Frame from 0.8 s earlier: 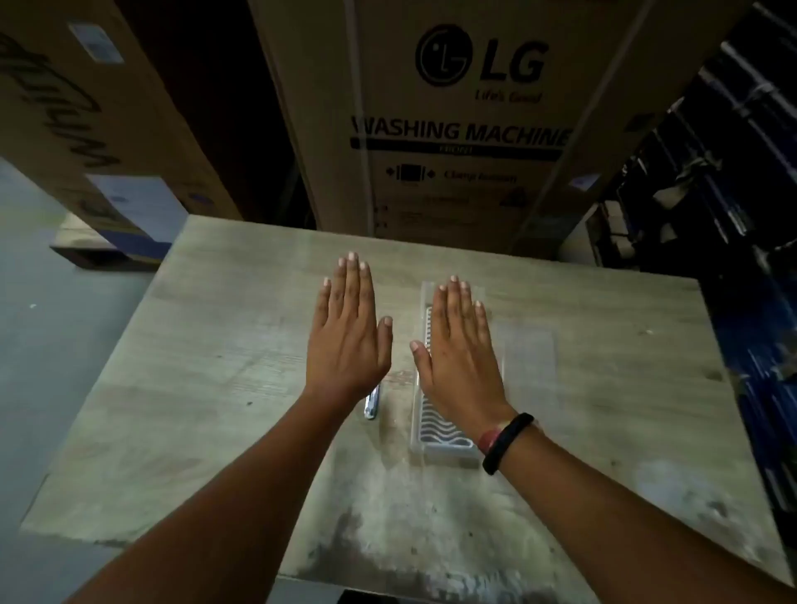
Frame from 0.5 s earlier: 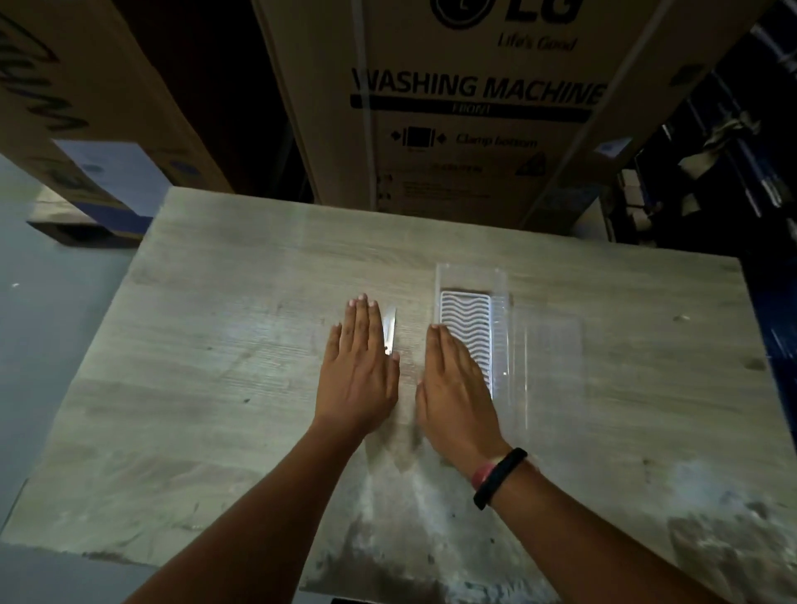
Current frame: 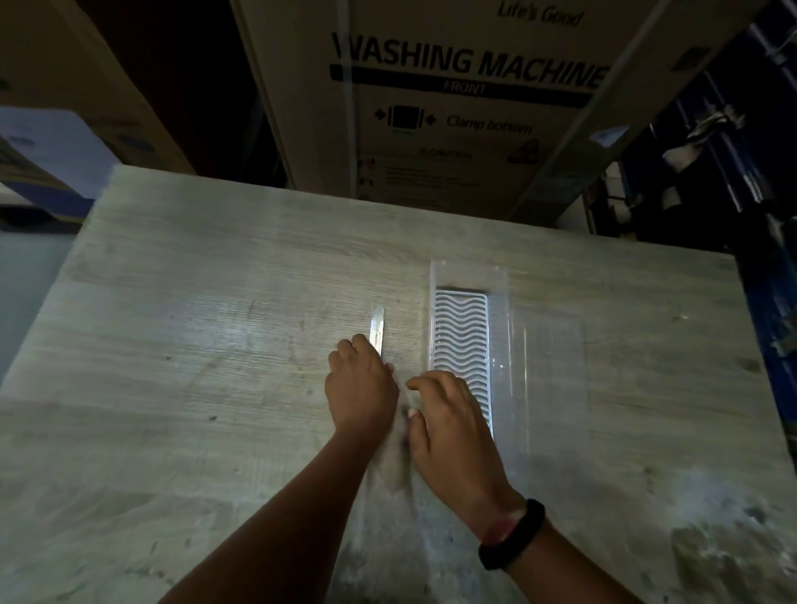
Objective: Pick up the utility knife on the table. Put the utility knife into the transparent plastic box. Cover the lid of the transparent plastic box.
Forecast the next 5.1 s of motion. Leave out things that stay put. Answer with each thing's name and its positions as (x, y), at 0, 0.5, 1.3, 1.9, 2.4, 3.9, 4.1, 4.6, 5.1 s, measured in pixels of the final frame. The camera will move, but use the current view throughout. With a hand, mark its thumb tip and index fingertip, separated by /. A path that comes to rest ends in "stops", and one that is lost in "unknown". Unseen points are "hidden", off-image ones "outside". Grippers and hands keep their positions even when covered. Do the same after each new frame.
silver utility knife: (375, 347) (365, 360) (469, 370) (489, 384) (472, 373) (459, 362) stops
transparent plastic lid: (550, 389) (550, 389) (550, 389) (550, 389) (550, 389) (550, 389) (551, 396) (576, 390) (513, 365)
left hand: (389, 365)/(366, 353) (373, 374)/(362, 379) (480, 381)/(469, 343) (479, 392)/(492, 372) (469, 392)/(472, 383) (493, 368)/(478, 329) (494, 374)/(480, 333) (487, 371)/(473, 333) (469, 312)/(457, 289)
right hand: (416, 409)/(407, 382) (422, 408)/(410, 382) (486, 379)/(472, 374) (486, 411)/(488, 414) (477, 400)/(481, 398) (537, 399)/(582, 388) (515, 387)/(587, 368) (528, 386)/(599, 350) (465, 344)/(536, 311)

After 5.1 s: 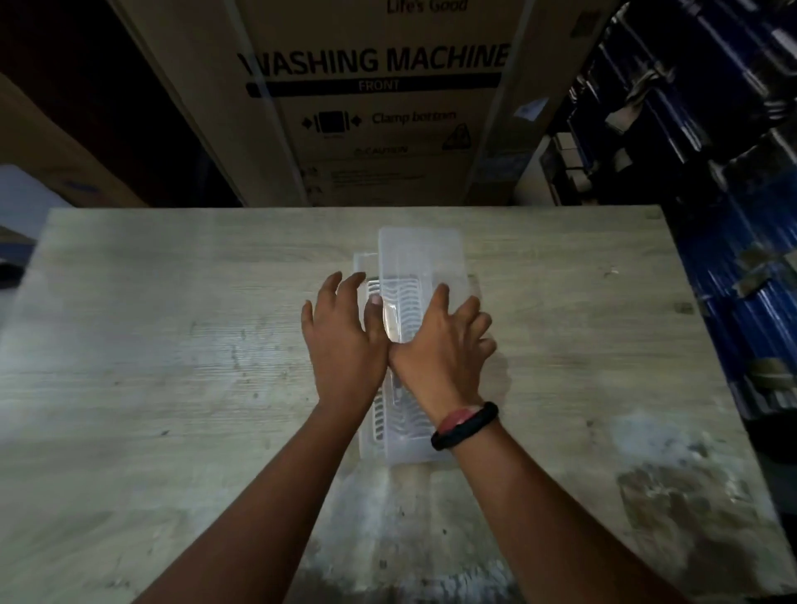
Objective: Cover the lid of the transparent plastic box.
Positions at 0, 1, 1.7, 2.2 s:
transparent plastic lid: (425, 339) (396, 344) (394, 344) (393, 352)
left hand: (370, 294)/(362, 275) (368, 323)/(360, 284) (363, 327)/(360, 294) (363, 330)/(343, 297)
right hand: (376, 325)/(445, 285) (367, 347)/(420, 300) (385, 351)/(421, 312) (385, 348)/(425, 305)

